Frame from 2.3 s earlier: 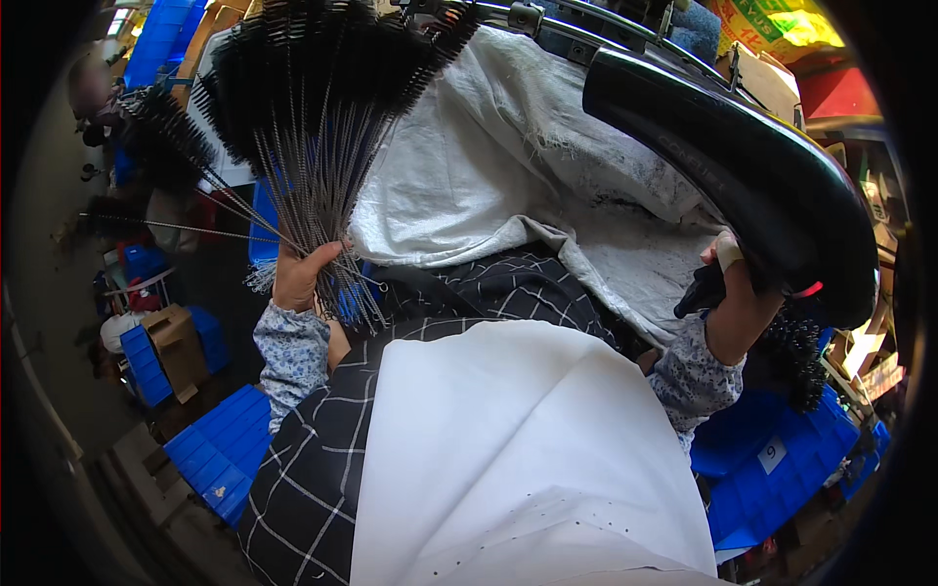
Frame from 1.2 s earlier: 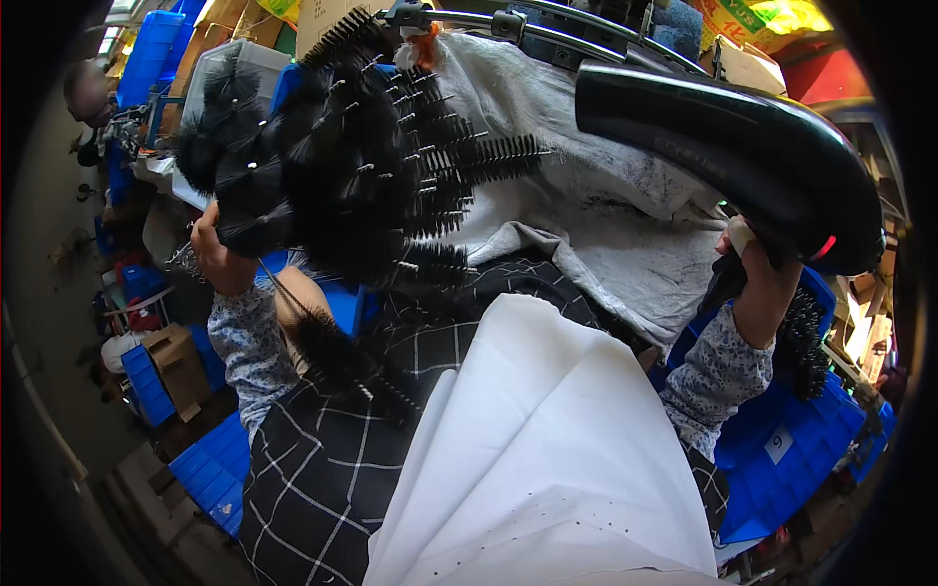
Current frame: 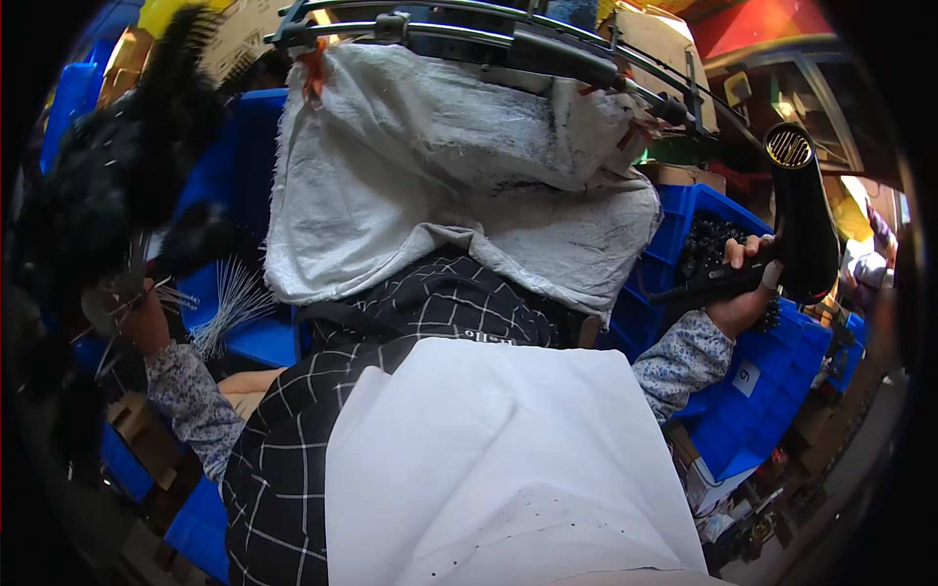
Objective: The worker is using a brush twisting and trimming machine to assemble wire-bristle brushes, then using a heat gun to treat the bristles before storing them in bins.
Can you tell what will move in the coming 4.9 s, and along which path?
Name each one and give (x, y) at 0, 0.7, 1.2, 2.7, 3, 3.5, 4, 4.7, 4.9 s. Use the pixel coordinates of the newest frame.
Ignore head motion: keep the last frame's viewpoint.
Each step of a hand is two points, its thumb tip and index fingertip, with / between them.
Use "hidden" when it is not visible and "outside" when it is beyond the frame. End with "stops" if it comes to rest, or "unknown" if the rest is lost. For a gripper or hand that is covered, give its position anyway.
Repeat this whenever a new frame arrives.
bundle of black wire brushes: (125, 205) (165, 148) (229, 160) (300, 197) (314, 193) (316, 176) stops
black heat gun: (802, 227) (722, 131) (668, 45) stops
black wire-stem brush: hidden hidden hidden hidden hidden hidden (326, 78) outside (599, 12)
left hand: (145, 283)/(117, 282) (217, 221)/(232, 189) (281, 218)/(292, 195) (193, 232)/(205, 230) (222, 209)/(236, 203) (244, 206)/(254, 191) (183, 156)/(184, 141) (271, 238)/(262, 229) (278, 236)/(271, 230)
right hand: (783, 266)/(771, 239) (689, 132)/(690, 137) (664, 114)/(665, 120) (402, 182)/(399, 159) (483, 179)/(486, 189) (437, 174)/(437, 175) (354, 108)/(357, 81) (621, 19)/(620, 1) (611, 28)/(616, 11)

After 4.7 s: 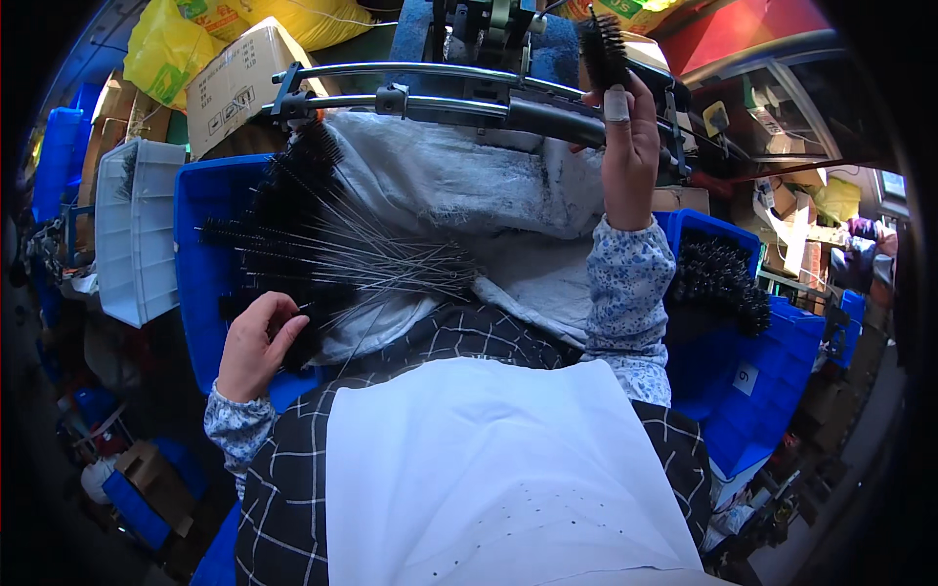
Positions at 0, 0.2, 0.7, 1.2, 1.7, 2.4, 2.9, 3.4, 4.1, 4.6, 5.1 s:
black wire-stem brush: (607, 62) (583, 66) (557, 52) (557, 51) (557, 49) (556, 31) (553, 34) (530, 26) (519, 24) (602, 49) (510, 256)
black wire-stem brush: hidden hidden (271, 296) (244, 295) (247, 287) (266, 285) (247, 280) (229, 289) (231, 286) (247, 241) (398, 209)
dark sliding machine carriage: (555, 119) (555, 119) (555, 119) (555, 119) (555, 119) (555, 119) (539, 114) (507, 106) (481, 107) (557, 121) (557, 121)
left hand: (302, 319)/(292, 311) (307, 315)/(299, 309) (301, 303)/(296, 305) (169, 315)/(172, 298) (172, 297)/(181, 278) (190, 295)/(199, 275) (172, 288)/(181, 273) (152, 301)/(159, 281) (156, 295)/(164, 278) (167, 250)/(172, 231) (321, 202)/(329, 190)
right hand: (611, 95)/(609, 70) (596, 82)/(600, 63) (571, 65)/(571, 52) (569, 64)/(570, 53) (572, 63)/(571, 53) (575, 58)/(565, 36) (577, 70)/(592, 53) (549, 64)/(563, 44) (525, 58)/(538, 39) (628, 48)/(638, 40) (584, 214)/(570, 185)

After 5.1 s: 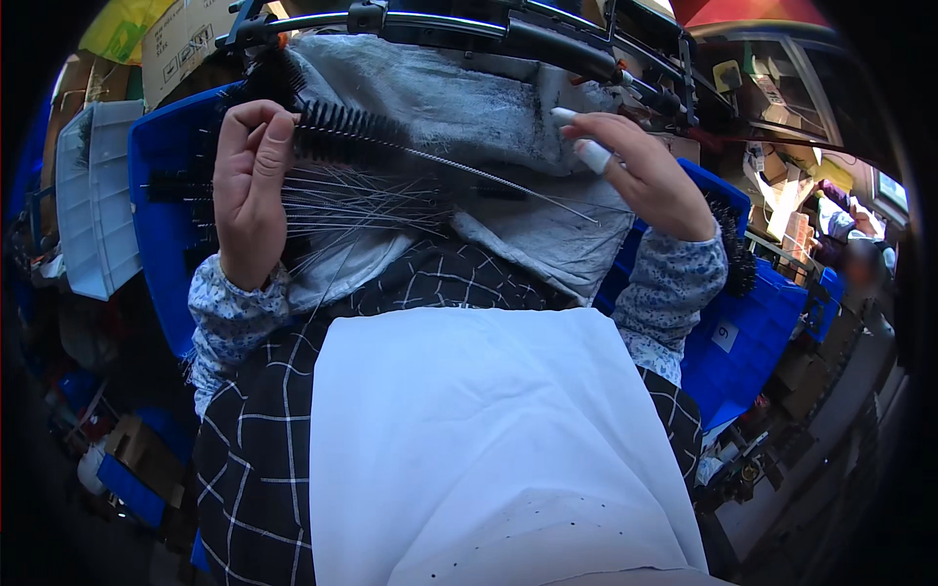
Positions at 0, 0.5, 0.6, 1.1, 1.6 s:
black wire-stem brush: (369, 135) outside outside outside outside
black wire-stem brush: hidden hidden hidden (229, 229) (106, 292)
left hand: (276, 133)/(286, 117) (192, 228)/(189, 224) (206, 234)/(203, 230) (193, 218)/(201, 218) (65, 321)/(60, 302)
right hand: (586, 150)/(571, 117) outside outside outside outside

